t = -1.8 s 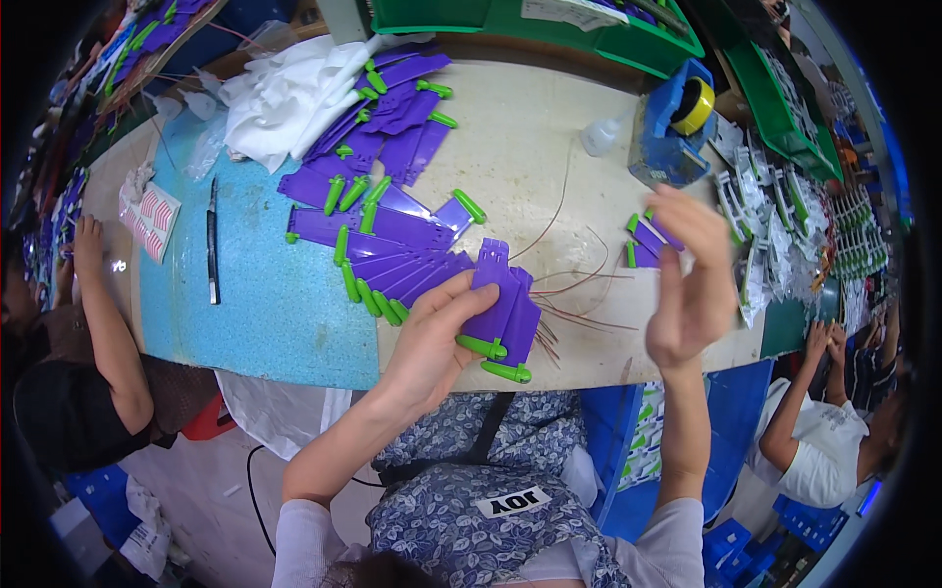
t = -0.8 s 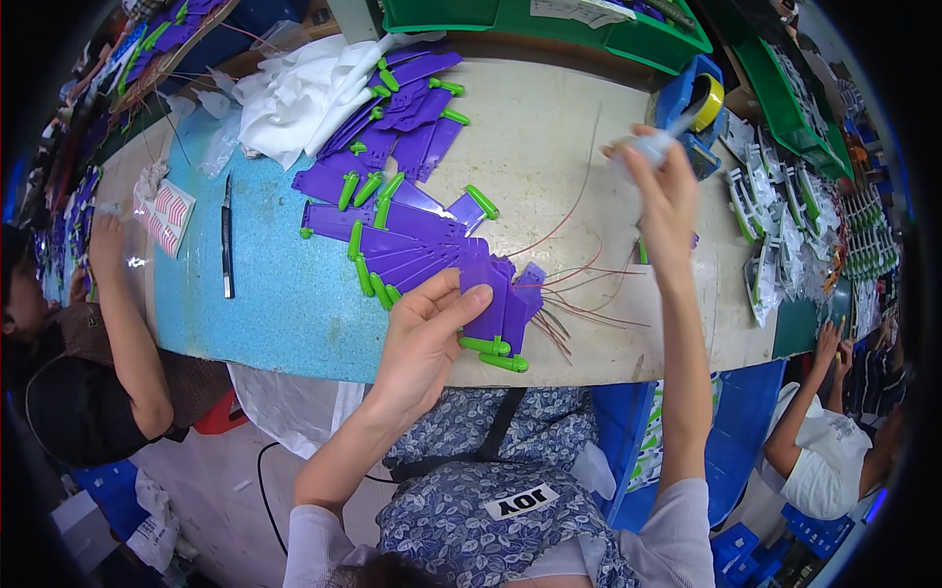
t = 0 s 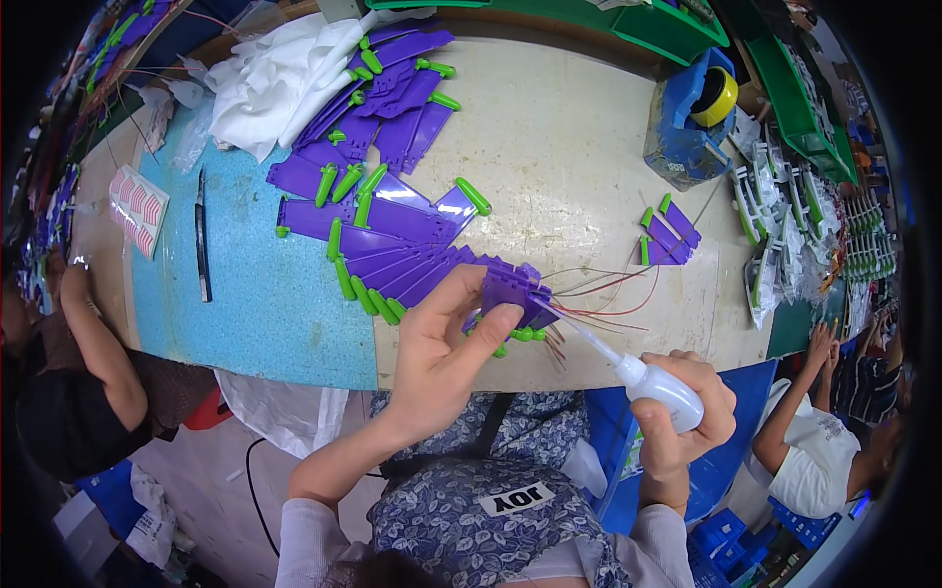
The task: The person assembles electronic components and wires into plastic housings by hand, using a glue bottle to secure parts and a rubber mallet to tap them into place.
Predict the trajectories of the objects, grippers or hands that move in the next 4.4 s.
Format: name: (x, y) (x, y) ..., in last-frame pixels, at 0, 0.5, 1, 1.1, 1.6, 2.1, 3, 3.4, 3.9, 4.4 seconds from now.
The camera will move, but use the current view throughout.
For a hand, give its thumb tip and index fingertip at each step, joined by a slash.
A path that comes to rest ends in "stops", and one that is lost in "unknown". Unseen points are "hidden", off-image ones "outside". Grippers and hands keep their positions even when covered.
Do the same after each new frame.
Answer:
small white glue bottle: (665, 397) (667, 401) (714, 242) (661, 147) (627, 138) stops
stack of purple wings with green tips: (400, 276) (400, 276) (400, 276) (400, 276) (400, 276) (400, 276) (444, 328) (437, 324) (459, 315) (436, 299)
pair of purple wings with green tips: (515, 298) (518, 301) (508, 309) (501, 317) (495, 343) (521, 364) hidden hidden hidden hidden
purple wing with green tip and wire: (371, 243) (371, 243) (371, 243) (371, 243) (371, 243) (371, 243) (371, 243) (371, 243) (391, 269) (384, 282)
left hand: (516, 312)/(519, 285) (521, 319)/(520, 288) (504, 308)/(515, 281) (496, 309)/(508, 283) (491, 354)/(498, 321) (456, 380)/(480, 342) (430, 351)/(425, 301) (419, 345)/(411, 297) (387, 268)/(393, 249) (402, 269)/(416, 269)
right hand: (612, 402)/(648, 362) (611, 406)/(650, 369) (706, 249)/(698, 217) (648, 162)/(654, 138) (676, 225)/(709, 183) (567, 348)/(561, 331) (511, 324)/(493, 279) (497, 320)/(472, 268) (510, 332)/(468, 285) (469, 307)/(463, 285)

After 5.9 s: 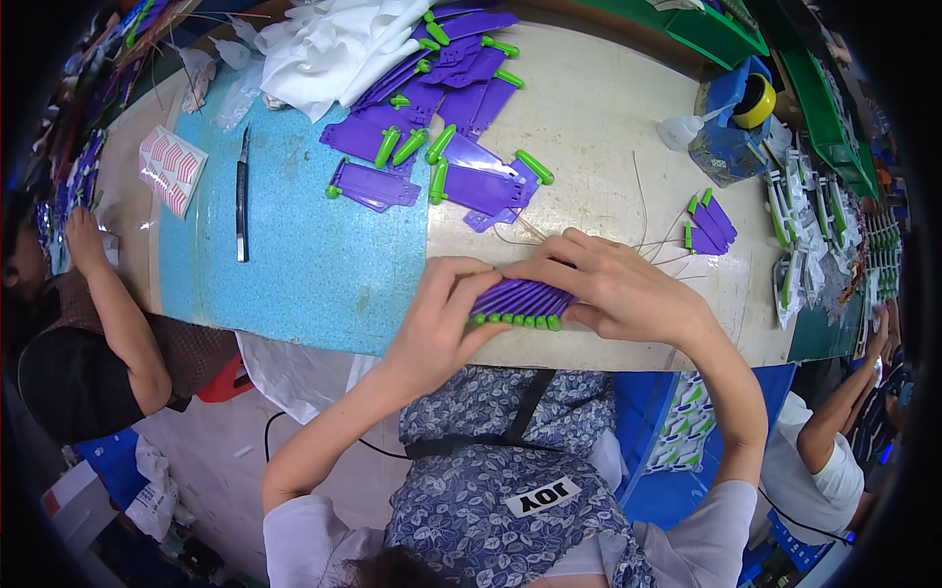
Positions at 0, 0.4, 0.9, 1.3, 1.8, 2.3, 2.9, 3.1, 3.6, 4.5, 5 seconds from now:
stack of purple wings with green tips: (523, 304) (567, 285) (557, 298) (557, 296) (551, 289) (555, 224) (586, 177) (626, 161) (592, 153) (571, 178) (507, 155)
purple wing with green tip and wire: (478, 187) (496, 218) (513, 274) hidden hidden hidden hidden hidden hidden hidden hidden
purple wing with green tip and wire: (520, 181) (520, 181) (526, 188) (496, 252) hidden hidden hidden hidden hidden hidden hidden
left hand: (498, 326)/(494, 275) (470, 252)/(493, 205) (522, 207)/(513, 168) (459, 268)/(481, 232) (511, 319)/(500, 268) (545, 221)/(536, 135) (544, 4)/(586, 53) (628, 35)/(619, 34) (604, 269)/(548, 104) (564, 293)/(543, 157) (568, 262)/(510, 144)
right hand: (572, 313)/(518, 267) (618, 312)/(576, 251) (615, 327)/(553, 260) (615, 325)/(559, 254) (617, 295)/(567, 236) (607, 295)/(549, 191) (606, 301)/(583, 174) (620, 308)/(605, 168) (593, 263)/(615, 140) (557, 227)/(618, 189) (666, 199)/(663, 195)

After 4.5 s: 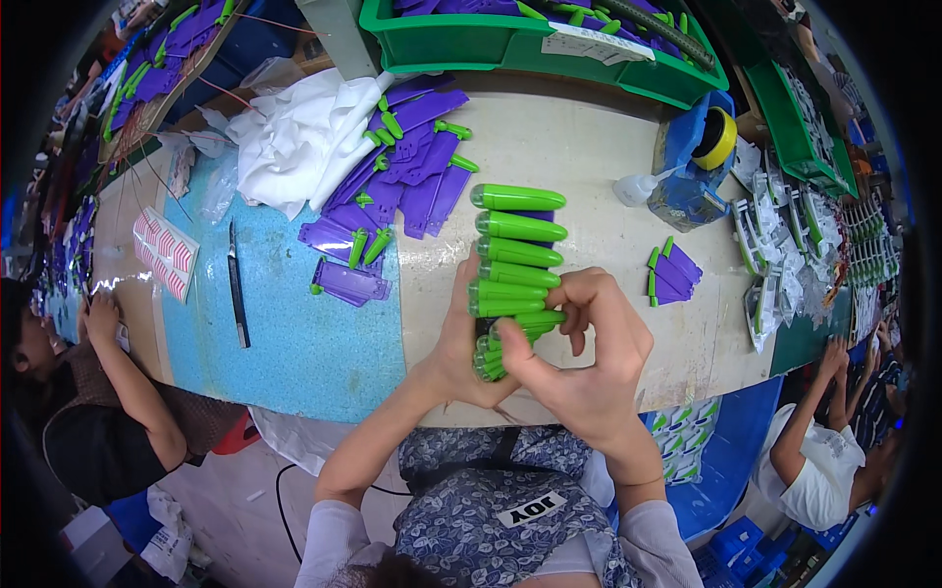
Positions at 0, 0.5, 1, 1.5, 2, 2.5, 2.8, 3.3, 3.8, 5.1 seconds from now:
small white glue bottle: (633, 190) (633, 190) (633, 190) (633, 190) (630, 188) (642, 410) (641, 405) (642, 408) (644, 409) (613, 193)
stack of purple wings with green tips: (518, 272) (460, 253) (510, 264) (513, 265) (491, 239) (535, 238) (545, 241) (546, 245) (547, 247) (375, 290)
purple wing with green tip and wire: hidden (595, 296) (589, 317) stops
left hand: (527, 360)/(491, 257) (520, 345)/(463, 240) (534, 358)/(483, 243) (535, 366)/(480, 239) (498, 336)/(465, 206) (522, 336)/(511, 195) (525, 343)/(535, 213) (524, 340)/(532, 207) (526, 333)/(535, 202) (468, 333)/(365, 284)
right hand: (502, 327)/(553, 293) (617, 266)/(615, 261) (508, 376)/(544, 250) (523, 365)/(562, 258) (616, 190)/(630, 164) (602, 435)/(632, 380) (603, 425)/(632, 375) (607, 423)/(634, 376) (608, 426)/(636, 379) (294, 153)/(282, 127)

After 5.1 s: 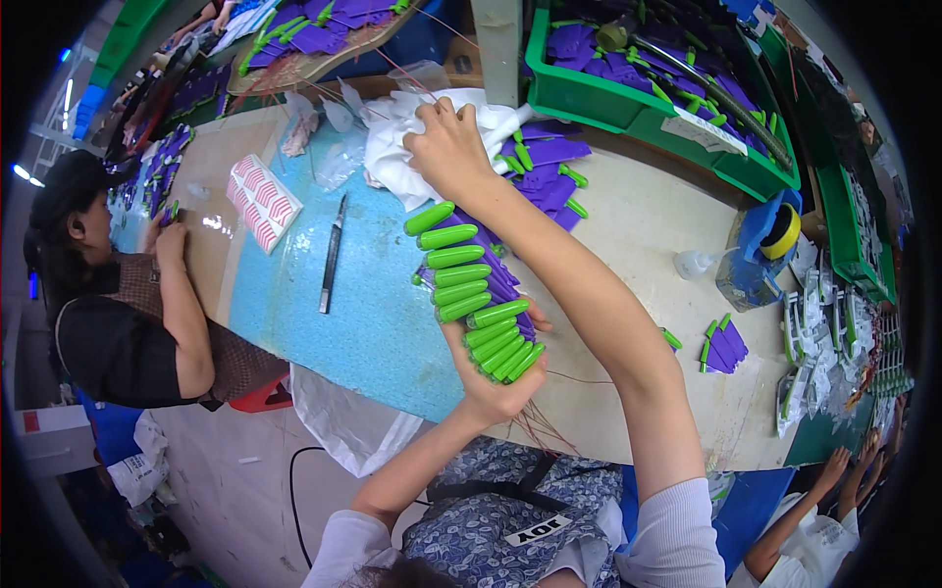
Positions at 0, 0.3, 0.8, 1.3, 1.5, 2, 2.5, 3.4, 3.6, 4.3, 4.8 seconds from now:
small white cloth: hidden hidden hidden (444, 79) (464, 90) (491, 315) (544, 336) (604, 180) stops
stack of purple wings with green tips: (475, 294) (466, 294) (434, 284) (442, 307) (438, 297) (465, 251) (476, 253) (518, 321) (527, 341) (469, 278) (328, 4)
purple wing with green tip and wire: hidden hidden hidden hidden hidden hidden hidden hidden (537, 311) (597, 341) (596, 343)
left hand: (544, 354)/(470, 285) (530, 359)/(471, 295) (506, 339)/(440, 280) (517, 361)/(448, 305) (508, 352)/(448, 299) (505, 326)/(465, 262) (537, 333)/(464, 239) (531, 352)/(519, 279) (534, 355)/(531, 288) (531, 336)/(490, 254) outside
right hand: (415, 154)/(410, 127) (413, 154)/(405, 140) (532, 111)/(537, 105) (424, 81)/(440, 87) (459, 58)/(458, 66) (509, 346)/(480, 330) (549, 317)/(536, 310) (528, 362)/(517, 271) (531, 334)/(531, 293) (599, 323)/(599, 309) (592, 323)/(593, 309)

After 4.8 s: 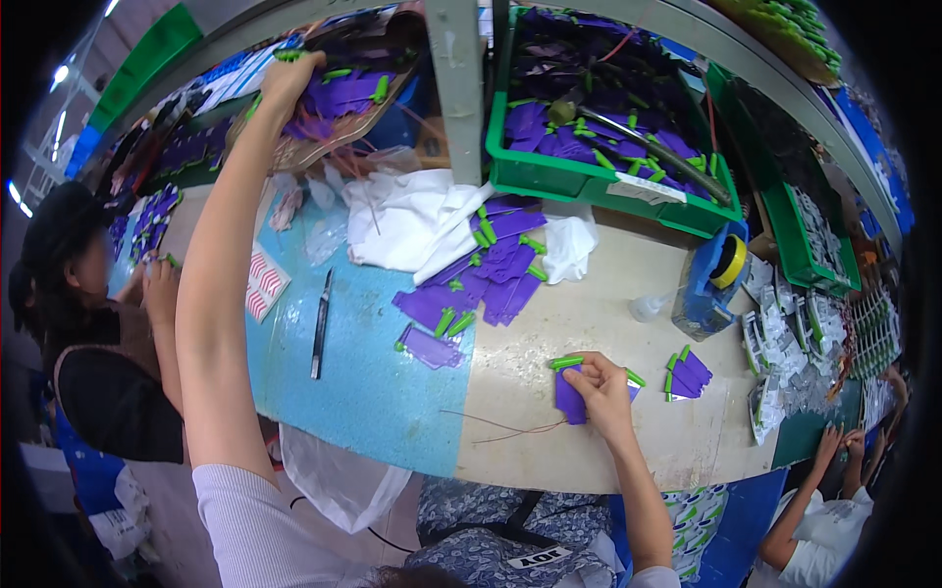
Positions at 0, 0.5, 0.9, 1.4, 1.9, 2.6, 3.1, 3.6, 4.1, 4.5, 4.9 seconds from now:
rubber mallet with yellow head: hidden hidden hidden hidden hidden (651, 380) (628, 440) (679, 404) (669, 381) (650, 393) (649, 394)
stack of purple wings with green tips: (316, 81) (328, 104) stops
purple wing with green tip and wire: (630, 387) (630, 387) (630, 387) (630, 387) (630, 387) (630, 387) (630, 387) (629, 390) (619, 409) (567, 406) (603, 441)
purple wing with green tip and wire: (571, 391) (550, 358) (499, 355) (525, 391) (545, 407) (554, 407) (557, 404) (552, 410) (552, 410) (552, 412) (583, 450)
left hand: (321, 53)/(302, 67) (534, 365)/(529, 299) (504, 364)/(508, 343) (531, 397)/(534, 385) (548, 418)/(546, 386) (553, 438)/(559, 413) (556, 437)/(559, 413) (607, 441)/(614, 413) (604, 427)/(603, 399) (558, 414)/(550, 390) (572, 451)/(578, 431)
right hand: (565, 374)/(565, 362) (559, 353)/(564, 335) (635, 333)/(677, 314) (638, 313)/(647, 298) (709, 225)/(724, 205) (642, 388)/(644, 405) (609, 437)/(613, 453) (670, 417)/(662, 432) (660, 392)/(665, 395) (633, 407)/(657, 385) (576, 456)/(593, 429)

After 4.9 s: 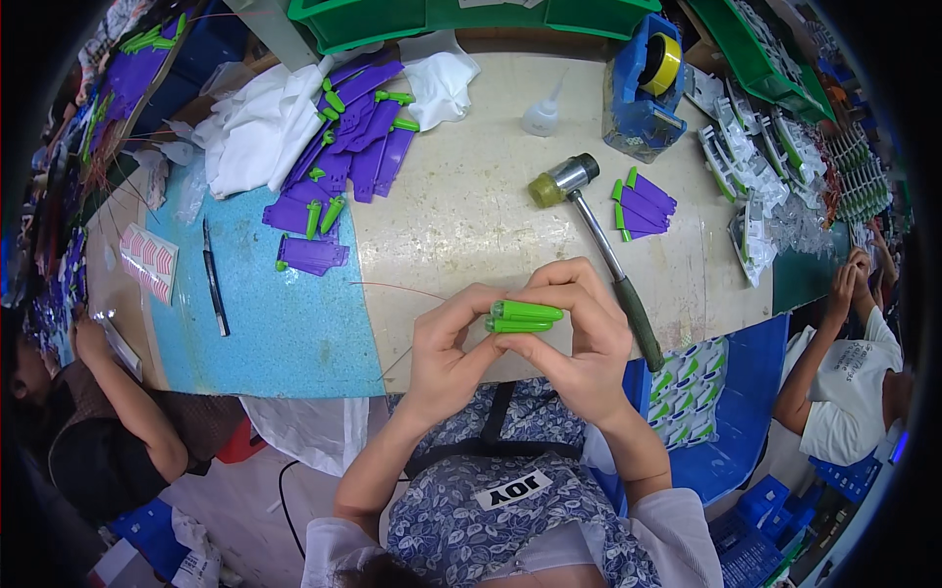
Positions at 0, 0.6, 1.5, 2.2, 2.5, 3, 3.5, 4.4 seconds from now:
small white glue bottle: (540, 116) (540, 116) (623, 373) (611, 388) (612, 387) (613, 391) (613, 392) (629, 389)
purple wing with green tip and wire: (524, 312) (487, 284) (440, 282) (435, 296) (434, 295) (439, 295) (442, 294) (454, 297)
purple wing with green tip and wire: (520, 325) (486, 297) (475, 299) (487, 314) (488, 314) (493, 316) (492, 315) (500, 323)
left hand: (509, 329)/(508, 302) (480, 308)/(475, 279) (481, 309)/(473, 270) (485, 326)/(478, 281) (487, 324)/(478, 280) (490, 327)/(482, 282) (492, 326)/(484, 283) (501, 333)/(494, 290)
right hand: (509, 336)/(520, 295) (531, 270)/(564, 183) (591, 398)/(609, 344) (574, 411)/(608, 355) (572, 410)/(609, 355) (573, 413)/(612, 359) (571, 414)/(612, 357) (597, 416)/(628, 359)

